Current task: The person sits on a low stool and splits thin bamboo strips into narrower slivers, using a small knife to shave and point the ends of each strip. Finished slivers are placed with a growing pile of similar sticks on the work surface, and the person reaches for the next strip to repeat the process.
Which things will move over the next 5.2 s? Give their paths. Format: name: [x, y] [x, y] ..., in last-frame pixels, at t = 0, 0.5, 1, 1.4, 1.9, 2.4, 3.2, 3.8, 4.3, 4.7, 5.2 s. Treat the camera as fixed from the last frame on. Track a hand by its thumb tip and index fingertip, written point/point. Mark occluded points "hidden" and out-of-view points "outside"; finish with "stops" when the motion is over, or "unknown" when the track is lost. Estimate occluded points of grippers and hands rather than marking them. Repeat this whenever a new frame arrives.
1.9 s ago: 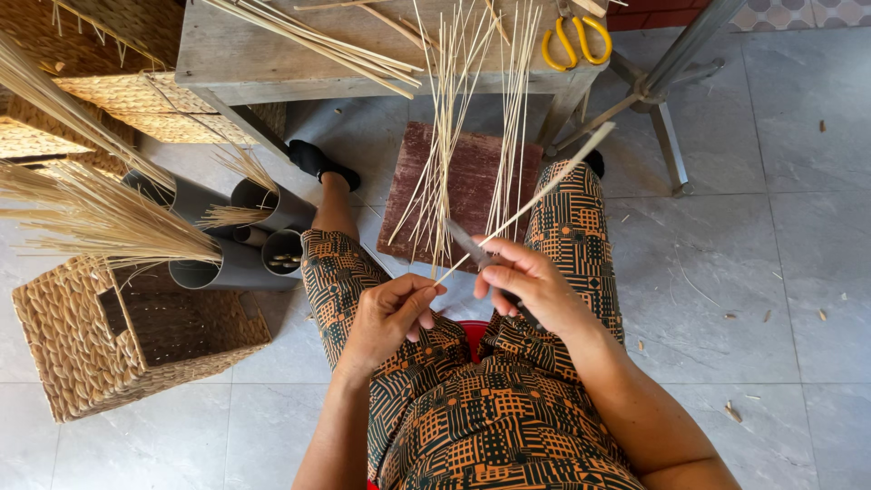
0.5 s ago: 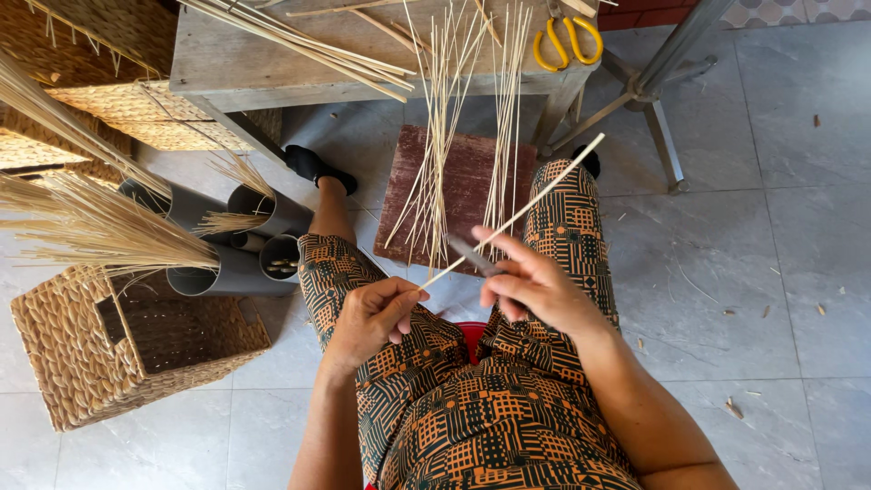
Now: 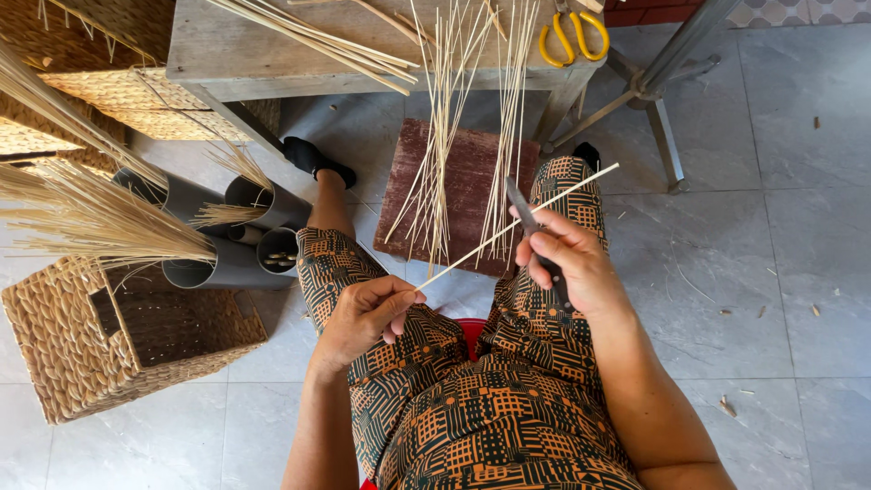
small black-handled knife: [540, 250] [615, 216] [495, 268] [560, 240] [631, 213] [495, 293] [539, 253] [506, 264] [603, 217] [532, 274] [547, 247]
thin bamboo strip: [513, 226] [501, 238] [507, 222] [510, 228] [473, 208] [335, 248] [476, 237] [466, 259] [459, 270] [468, 247] [468, 263]
left hand: [410, 292]/[422, 301] [401, 291]/[411, 300] [412, 289]/[422, 297] [408, 292]/[418, 299] [392, 284]/[402, 288] [340, 252]/[339, 241] [420, 266]/[417, 245] [446, 283]/[449, 275] [435, 284]/[439, 276] [442, 277]/[445, 273] [441, 284]/[443, 279]
right hand: [536, 237]/[518, 211] [621, 203]/[610, 172] [497, 274]/[476, 238] [557, 232]/[542, 202] [637, 200]/[631, 163] [498, 309]/[464, 295] [536, 246]/[515, 214] [504, 263]/[486, 232] [608, 209]/[597, 178] [529, 278]/[509, 233] [544, 240]/[525, 212]

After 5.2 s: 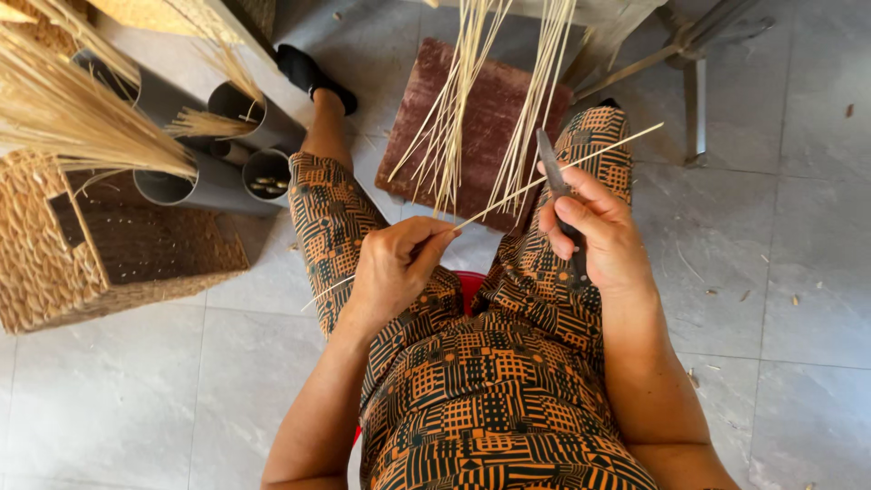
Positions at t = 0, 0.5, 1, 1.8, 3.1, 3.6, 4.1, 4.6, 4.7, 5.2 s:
small black-handled knife: [565, 208] [646, 195] [521, 224] [508, 225] [597, 179] [501, 232] [574, 192] [509, 215] [479, 231] [585, 182]
thin bamboo strip: [479, 215] [458, 209] [471, 218] [467, 218] [459, 212] [462, 206] [460, 215] [456, 204] [465, 207] [447, 221]
left hand: [448, 235]/[450, 229] [433, 229]/[435, 225] [449, 238]/[452, 231] [453, 230]/[458, 229] [431, 227]/[435, 229] [438, 224]/[445, 226] [435, 230]/[441, 235] [439, 221]/[442, 223] [443, 226]/[447, 225] [429, 230]/[432, 235]
right hand: [563, 200]/[547, 167] [654, 182]/[647, 141] [518, 221]/[502, 186] [501, 227]/[481, 193] [599, 167]/[585, 134] [507, 234]/[487, 190] [576, 177]/[557, 147] [510, 223]/[490, 182] [471, 232]/[450, 199] [584, 159]/[568, 132]

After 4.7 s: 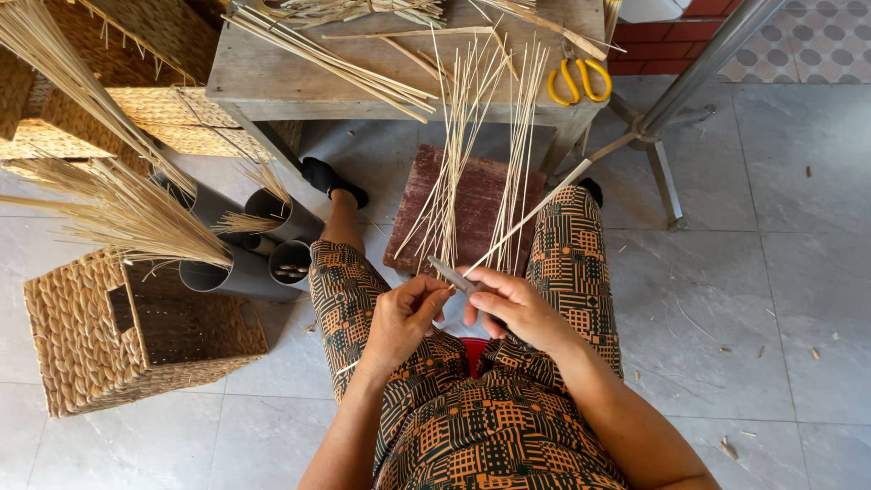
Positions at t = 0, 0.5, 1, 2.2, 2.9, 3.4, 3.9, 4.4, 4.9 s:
small black-handled knife: [476, 295] [565, 245] [509, 281] [527, 202] [520, 201] [516, 202] stops
thin bamboo strip: [463, 275] [447, 289] [428, 225] hidden hidden hidden hidden hidden hidden
thin bamboo strip: hidden hidden hidden hidden hidden [432, 188] [428, 208] [427, 201] [428, 216]
left hand: [444, 293]/[448, 293] [432, 298]/[435, 303] [417, 257]/[422, 250] [432, 197]/[432, 190] [449, 166]/[441, 168] [439, 167]/[435, 169] [441, 191]/[438, 187] [440, 180]/[440, 175] [445, 197]/[452, 193]
right hand: [469, 297]/[449, 269] [561, 226]/[544, 205] [484, 273]/[468, 259] [497, 163]/[497, 166] [487, 163]/[482, 159] [484, 164]/[478, 161] [485, 165]/[477, 161] [483, 165]/[473, 166] [486, 162]/[472, 168]

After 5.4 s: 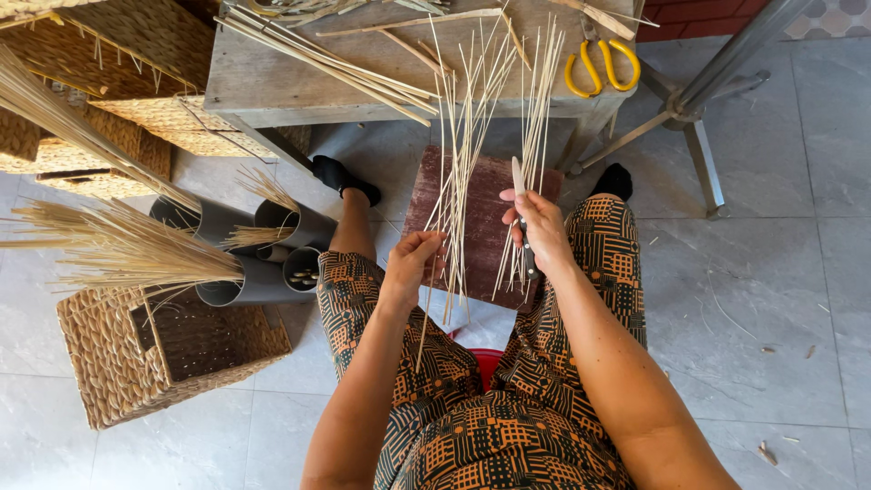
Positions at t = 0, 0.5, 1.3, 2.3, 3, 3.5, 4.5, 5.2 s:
small black-handled knife: [523, 218] [492, 268] [533, 266] [533, 301] [516, 297] [540, 284] [598, 257] [579, 291]
thin bamboo strip: [438, 242] [476, 219] [471, 269] [458, 273] [465, 280] [466, 288] [460, 299] [442, 284]
left hand: [447, 219]/[454, 220] [444, 274]/[460, 278] [437, 307]/[441, 299] [427, 312]/[431, 303] [436, 313]/[436, 304] [437, 317]/[437, 308] [433, 324]/[434, 316] [418, 308]/[415, 302]
right hand: [504, 168]/[483, 171] [469, 255]/[443, 225] [521, 250]/[500, 222] [524, 281]/[501, 241] [507, 282]/[485, 254] [532, 267]/[512, 239] [597, 239]/[580, 216] [576, 275]/[560, 223]

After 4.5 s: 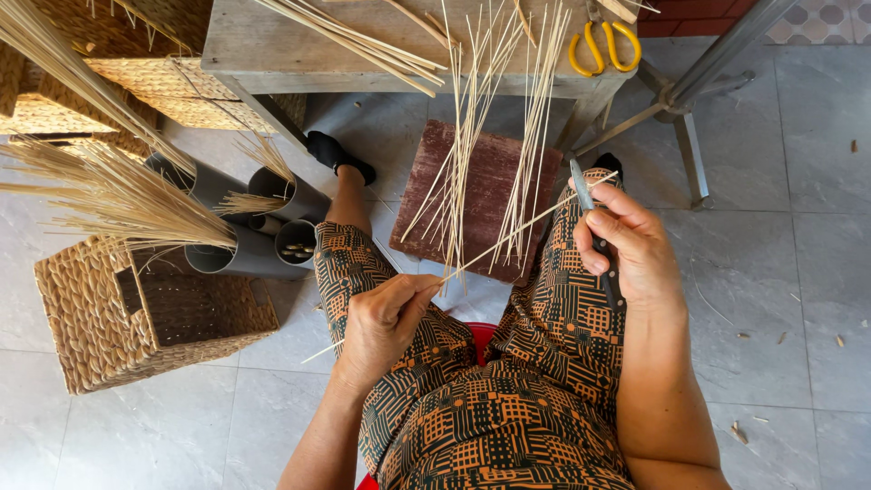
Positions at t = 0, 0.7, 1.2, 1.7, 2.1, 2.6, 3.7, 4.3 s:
small black-handled knife: [595, 231] [578, 260] [523, 244] [512, 316] [521, 270] [519, 260] [583, 235] [651, 223]
thin bamboo strip: [460, 268] [444, 251] [434, 265] [465, 243] [465, 247] [450, 259] [467, 263] [440, 254]
left hand: [433, 291]/[435, 282] [419, 275]/[416, 268] [420, 278]/[420, 265] [430, 274]/[428, 265] [430, 279]/[430, 264] [430, 279]/[428, 265] [438, 287]/[442, 283] [415, 279]/[422, 274]
right hand: [595, 214]/[579, 191] [576, 245]/[562, 194] [516, 250]/[493, 199] [498, 318]/[460, 302] [515, 275]/[507, 202] [508, 270]/[479, 232] [576, 220]/[560, 185] [659, 201]/[647, 157]

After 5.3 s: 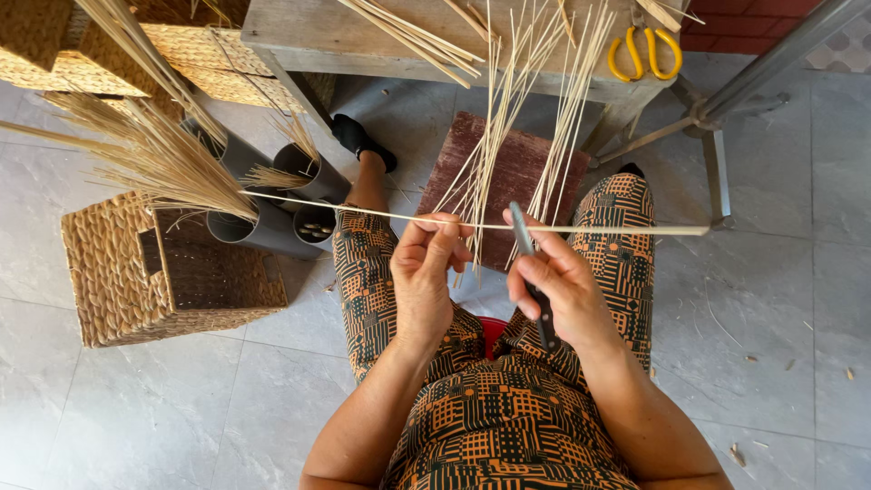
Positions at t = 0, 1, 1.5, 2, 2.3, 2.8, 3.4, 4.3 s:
small black-handled knife: [533, 276] [525, 284] [529, 273] [562, 272] [512, 277] [566, 262] [639, 242] [539, 268]
thin bamboo strip: [470, 225] [557, 148] [586, 150] [602, 169] [628, 176] [602, 195] [573, 221] [586, 197]
left hand: [447, 225]/[455, 225] [454, 254]/[464, 250] [467, 263]/[477, 264] [462, 272]/[471, 271] [463, 280]/[471, 269] [458, 280]/[465, 281] [428, 282]/[436, 280] [451, 275]/[458, 274]
right hand: [524, 260]/[507, 219] [516, 288]/[520, 215] [512, 278]/[503, 237] [555, 260]/[552, 204] [502, 279]/[483, 244] [557, 245]/[539, 212] [638, 222]/[633, 184] [533, 250]/[517, 221]

